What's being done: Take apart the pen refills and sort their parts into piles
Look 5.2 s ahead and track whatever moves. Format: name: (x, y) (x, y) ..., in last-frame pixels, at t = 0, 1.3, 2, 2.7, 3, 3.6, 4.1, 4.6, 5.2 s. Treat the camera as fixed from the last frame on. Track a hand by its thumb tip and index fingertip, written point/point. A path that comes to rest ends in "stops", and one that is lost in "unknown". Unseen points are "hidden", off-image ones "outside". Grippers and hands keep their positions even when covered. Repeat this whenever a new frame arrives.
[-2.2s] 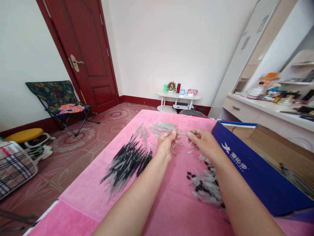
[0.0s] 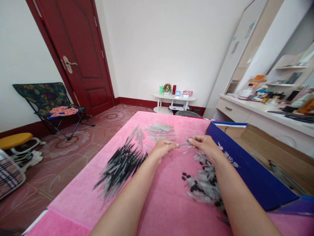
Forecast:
translucent pen with black refill: (181, 144) (180, 141) (181, 144) (202, 128) hidden hidden hidden hidden hidden
translucent pen cap: (189, 141) (190, 136) (190, 139) (217, 116) hidden hidden hidden hidden hidden
translucent pen barrel: hidden hidden hidden hidden hidden (159, 145) (168, 137) (147, 134) (149, 135)
black ink refill: hidden hidden hidden hidden hidden hidden hidden (154, 174) (169, 151)
left hand: (180, 145)/(180, 147) (177, 141)/(174, 146) (178, 145)/(173, 149) (171, 139)/(175, 143) (171, 139)/(175, 143) (151, 131)/(155, 133) (163, 133)/(166, 138) (148, 127)/(148, 128) (150, 129)/(152, 130)
right hand: (188, 139)/(190, 143) (190, 136)/(189, 138) (188, 139)/(188, 138) (208, 121)/(207, 120) unknown

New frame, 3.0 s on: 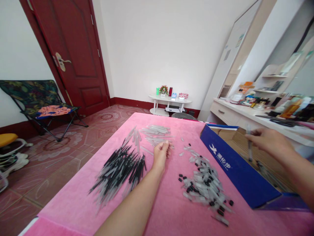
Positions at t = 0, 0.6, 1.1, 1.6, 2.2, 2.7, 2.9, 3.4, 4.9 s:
translucent pen barrel: hidden (157, 147) (166, 139) (145, 136) (147, 137) (153, 138) (154, 138) (156, 139) (165, 142)
black ink refill: hidden hidden hidden (151, 176) (167, 153) (168, 157) (169, 159) (169, 161) (174, 145)
left hand: (168, 142)/(172, 145) (149, 133)/(153, 135) (161, 135)/(163, 140) (145, 129)/(146, 130) (148, 131)/(149, 132) (154, 133)/(156, 134) (156, 133)/(157, 134) (157, 133)/(159, 134) (162, 137)/(163, 139)

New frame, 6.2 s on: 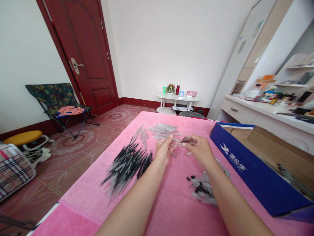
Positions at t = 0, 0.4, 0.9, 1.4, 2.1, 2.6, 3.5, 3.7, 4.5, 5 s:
translucent pen barrel: (175, 141) (177, 141) (178, 141) (177, 141) (177, 141) (167, 139) (185, 143) (185, 143) (188, 141) (246, 125)
translucent pen cap: hidden hidden hidden hidden hidden (188, 151) (198, 137) (197, 138) (195, 133) (258, 108)
left hand: (174, 136)/(172, 139) (175, 137)/(173, 141) (176, 138)/(175, 140) (175, 138)/(174, 140) (175, 138)/(175, 137) (168, 135)/(171, 133) (182, 144)/(184, 146) (182, 144)/(184, 147) unknown
right hand: (182, 143)/(183, 141) (184, 141)/(184, 144) (186, 138)/(186, 147) (183, 141)/(185, 145) (182, 141)/(185, 145) (189, 153)/(185, 151) (198, 137)/(199, 136) (195, 138)/(195, 136) (193, 134)/(193, 132) (250, 116)/(255, 111)

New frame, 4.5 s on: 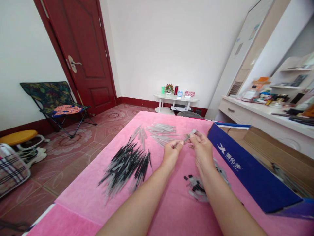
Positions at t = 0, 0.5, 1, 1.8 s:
translucent pen barrel: (185, 140) (242, 125) hidden hidden
translucent pen cap: (193, 133) (254, 109) hidden hidden
right hand: (191, 134)/(191, 131) (246, 116)/(251, 112) (235, 135)/(239, 132) (172, 150)/(173, 153)

